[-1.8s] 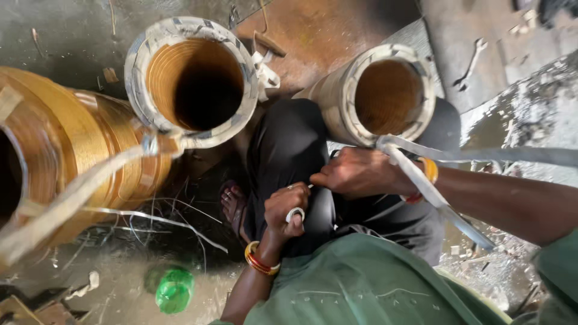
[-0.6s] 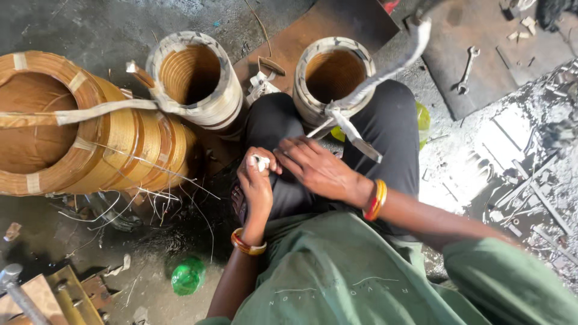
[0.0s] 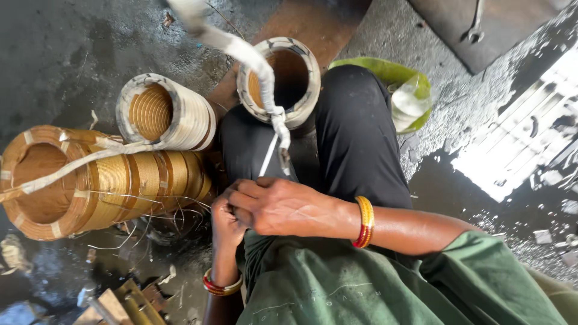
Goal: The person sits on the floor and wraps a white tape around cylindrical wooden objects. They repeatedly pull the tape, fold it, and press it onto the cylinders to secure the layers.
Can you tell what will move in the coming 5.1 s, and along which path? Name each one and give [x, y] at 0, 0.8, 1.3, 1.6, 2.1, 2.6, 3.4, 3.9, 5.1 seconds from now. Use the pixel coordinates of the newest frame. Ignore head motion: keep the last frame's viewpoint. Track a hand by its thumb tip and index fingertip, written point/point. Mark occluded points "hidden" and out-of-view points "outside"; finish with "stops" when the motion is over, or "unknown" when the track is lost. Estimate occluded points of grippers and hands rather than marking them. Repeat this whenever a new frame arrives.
white tape roll: [233, 184] [236, 189] [267, 162] [270, 172] hidden hidden hidden [299, 104] [278, 103]
left hand: [252, 204]/[251, 195] [253, 179]/[252, 179] [272, 160]/[280, 155] [269, 174]/[272, 177] [279, 167]/[279, 170] [280, 165]/[285, 168] [233, 141]/[247, 136] [304, 91]/[308, 84] [282, 103]/[286, 92]
right hand: [258, 221]/[247, 207] [254, 217]/[241, 207] [288, 180]/[266, 164] [272, 165]/[264, 156] [293, 173]/[290, 149] [299, 174]/[294, 155] [266, 181]/[248, 173] [314, 144]/[313, 125] [281, 118]/[278, 106]

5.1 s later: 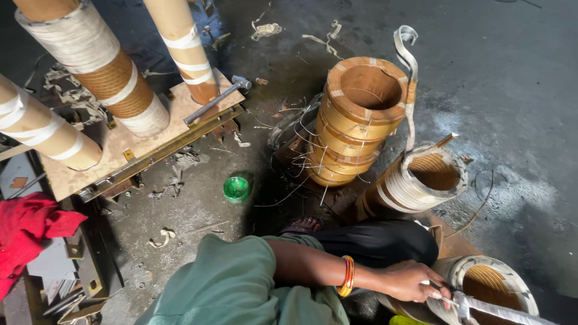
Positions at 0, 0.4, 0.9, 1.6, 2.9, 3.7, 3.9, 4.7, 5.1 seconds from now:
white tape roll: [435, 291] hidden hidden [402, 292] [421, 313] [416, 309] [375, 271] [327, 237] [335, 232]
left hand: [435, 296]/[449, 303] [422, 301]/[433, 311] [415, 296]/[419, 304] [420, 308]/[415, 317] [430, 315]/[428, 323] [422, 313]/[424, 317] [387, 272]/[393, 277] [336, 230]/[341, 236] [346, 240]/[350, 244]
right hand: [401, 279]/[412, 276] outside outside outside outside outside outside outside outside

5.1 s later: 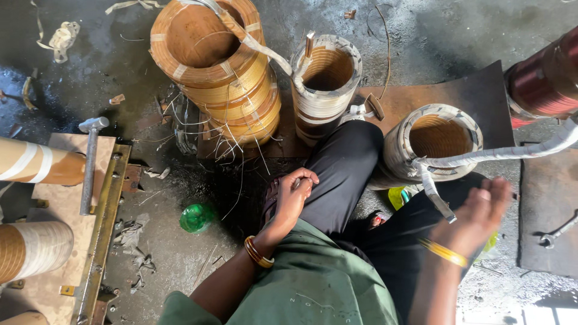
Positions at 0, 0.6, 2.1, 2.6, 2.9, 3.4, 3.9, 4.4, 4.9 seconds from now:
white tape roll: [297, 184] [291, 181] [233, 106] [180, 171] [223, 157] [207, 203] hidden hidden hidden
white-taped cylindrical coil with long leads: [432, 144] [437, 141] [437, 122] stops
white-taped cylindrical coil with curled lead: [325, 87] [325, 87] [325, 87] [330, 85] [345, 95] [333, 88] stops
green plastic cup: [196, 218] [196, 218] [196, 218] [196, 218] [196, 218] [196, 218] [184, 221] [235, 197] [303, 166]
left hand: [311, 182]/[316, 183] [303, 179]/[309, 180] [248, 86]/[249, 78] [194, 161]/[182, 139] [235, 143]/[231, 125] [209, 188]/[207, 179] [183, 219]/[186, 227] [247, 183]/[247, 182] [268, 187]/[267, 190]
right hand: [489, 197]/[520, 186] [458, 141]/[496, 136] [366, 90]/[400, 64] [352, 63]/[367, 25] [353, 59]/[350, 29] [403, 110]/[418, 83] [383, 172]/[384, 149] [267, 176]/[262, 160] [292, 183]/[291, 170]

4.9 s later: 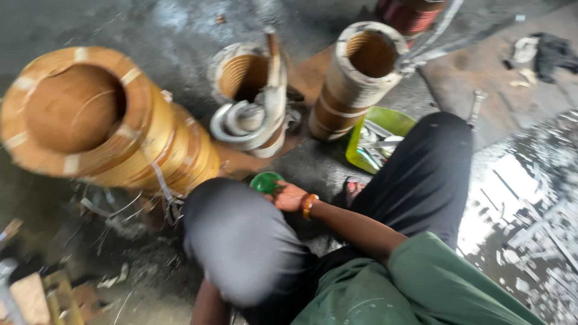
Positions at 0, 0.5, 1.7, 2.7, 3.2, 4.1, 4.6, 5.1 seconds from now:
white tape roll: hidden hidden hidden [199, 275] [207, 268] [218, 229] [231, 220] [243, 212]
green plastic cup: [266, 184] [196, 299] stops
left hand: [241, 221]/[241, 224] [236, 227]/[239, 234] [180, 306]/[147, 314] [191, 264]/[168, 260] [199, 257]/[178, 252] [220, 227]/[196, 208] [234, 214]/[223, 199] [245, 205]/[236, 191]
right hand: [263, 203]/[253, 193] [266, 177]/[265, 154] [308, 119]/[330, 68] [300, 132]/[335, 51] [297, 77]/outside [264, 144]/[280, 87] [278, 106]/[271, 53] [296, 149]/[300, 89]

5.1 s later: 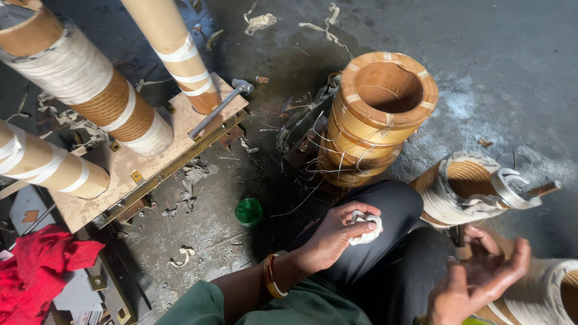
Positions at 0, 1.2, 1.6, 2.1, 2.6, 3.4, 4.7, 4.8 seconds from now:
white tape roll: [365, 227] [432, 269] [417, 268] [418, 264] [395, 254] outside [462, 313] [461, 316]
left hand: [374, 227]/[378, 216] [359, 212]/[371, 208] [357, 213]/[364, 211] [350, 204]/[346, 207] [347, 203]/[346, 206] [531, 132]/[543, 138] [478, 217]/[485, 202] [477, 214]/[484, 198]
right hand: [451, 256]/[520, 241] [422, 275]/[446, 269] [416, 275]/[423, 269] [413, 270]/[426, 267] [396, 266]/[396, 246] outside [460, 319]/[468, 306] [461, 323]/[468, 308]

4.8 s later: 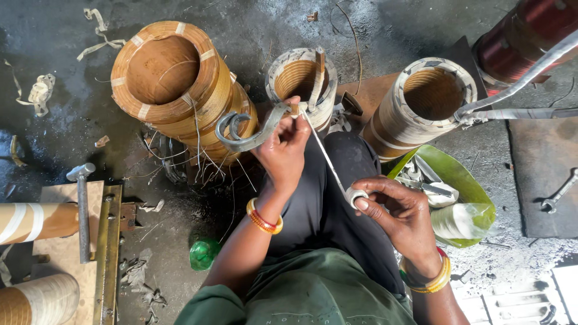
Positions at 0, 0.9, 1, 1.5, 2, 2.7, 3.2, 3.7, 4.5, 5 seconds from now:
white tape roll: [357, 198] [255, 196] [252, 195] [229, 175] [207, 115] [306, 27] [309, 167] [240, 104] [297, 164] [263, 79]
left hand: [303, 114]/[295, 97] [312, 113]/[299, 99] [309, 112]/[297, 99] [236, 187]/[216, 155] [211, 123]/[204, 102] [301, 39]/[313, 6] [305, 189]/[277, 161] [246, 107]/[240, 89] [302, 171]/[280, 151] [274, 88]/[275, 65]
right hand: [360, 203]/[356, 187] [259, 198]/[255, 188] [257, 196]/[253, 185] [234, 179]/[232, 170] [249, 161]/[241, 146] [297, 30]/[295, 5] [308, 168]/[308, 158] [337, 94]/[329, 74] [294, 164]/[297, 155] [280, 78]/[279, 52]

